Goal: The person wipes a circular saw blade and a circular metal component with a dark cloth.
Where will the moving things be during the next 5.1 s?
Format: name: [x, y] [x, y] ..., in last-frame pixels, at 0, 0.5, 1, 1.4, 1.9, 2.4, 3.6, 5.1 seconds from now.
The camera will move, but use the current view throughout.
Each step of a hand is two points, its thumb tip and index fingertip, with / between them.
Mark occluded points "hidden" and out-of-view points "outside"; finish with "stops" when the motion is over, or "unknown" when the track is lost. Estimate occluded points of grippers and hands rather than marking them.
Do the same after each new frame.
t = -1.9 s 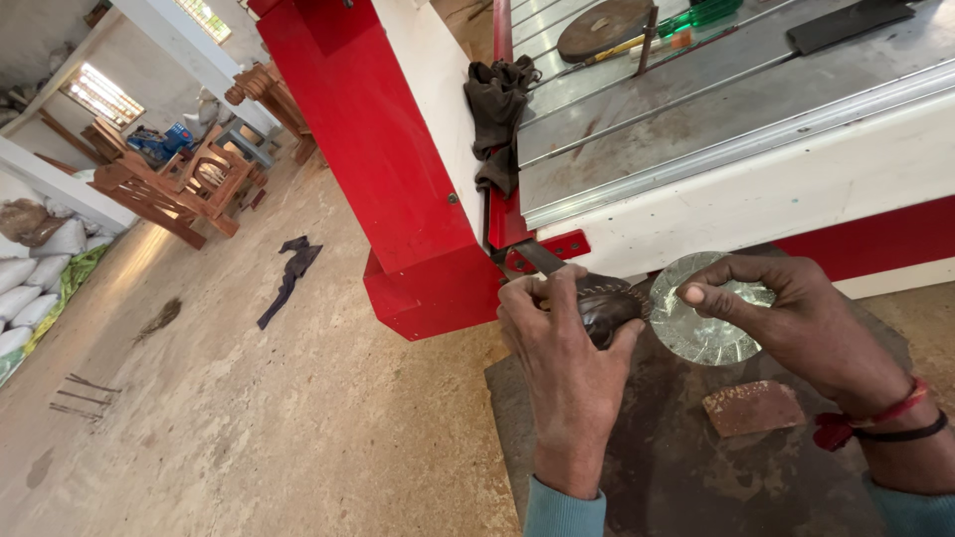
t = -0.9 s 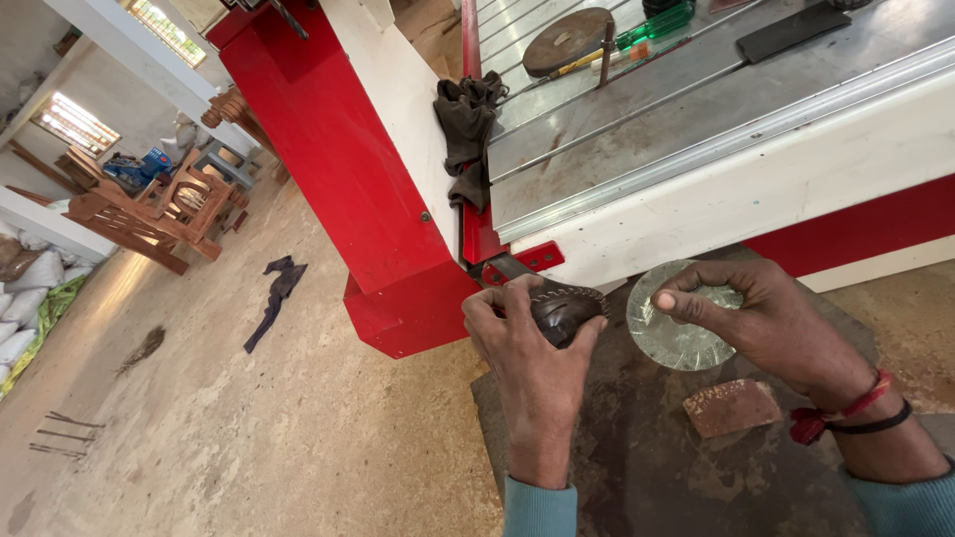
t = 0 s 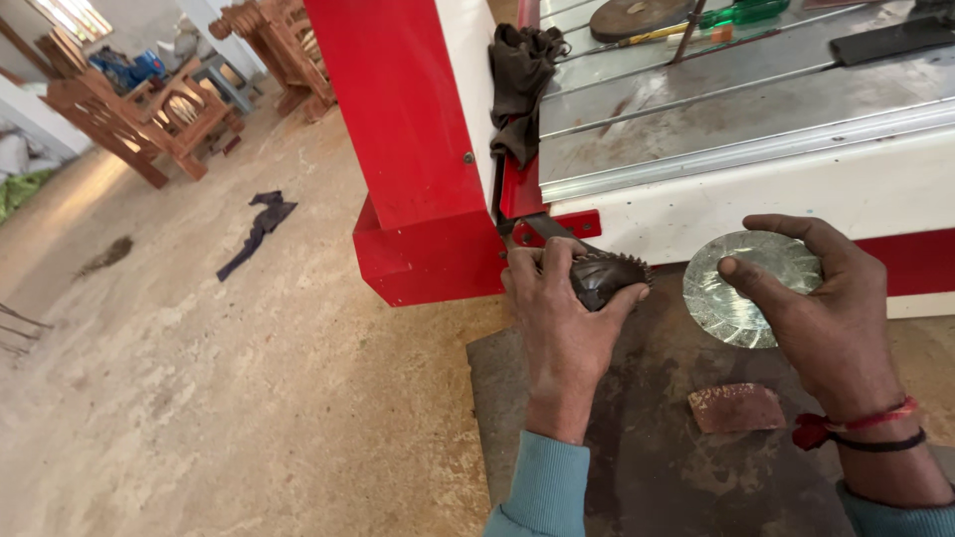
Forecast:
round silver grinding disc: [752, 289] [724, 281] [701, 278] [703, 284] [736, 260] [728, 261] [724, 218] [739, 252]
dark toothed metal blade: [600, 273] [600, 269] [597, 261] [603, 263] [600, 261] [603, 260] [615, 250] [621, 255]
left hand: [642, 292]/[575, 253] [643, 286]/[576, 250] [635, 275]/[593, 238] [641, 280]/[590, 259] [636, 278]/[583, 259] [640, 278]/[589, 253] [643, 276]/[598, 260] [658, 280]/[603, 266]
right hand: [723, 267]/[746, 228] [692, 261]/[714, 220] [672, 260]/[692, 224] [675, 260]/[695, 223] [705, 241]/[740, 204] [692, 239]/[730, 204] [714, 193]/[744, 166] [722, 212]/[754, 179]

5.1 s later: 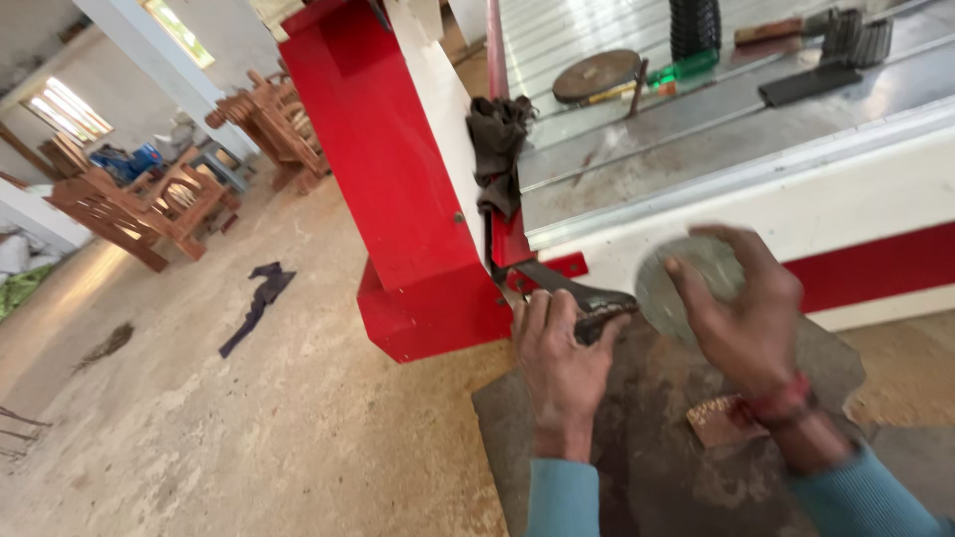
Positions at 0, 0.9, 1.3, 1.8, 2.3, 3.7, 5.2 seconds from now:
round silver grinding disc: [691, 289] [694, 296] [760, 244] [702, 301] [682, 282] [697, 290] [705, 292]
right hand: [670, 256]/[691, 226] [674, 255]/[694, 222] [743, 217]/[770, 196] [668, 285]/[703, 244] [653, 265]/[683, 228] [666, 251]/[697, 220] [676, 249]/[705, 224]

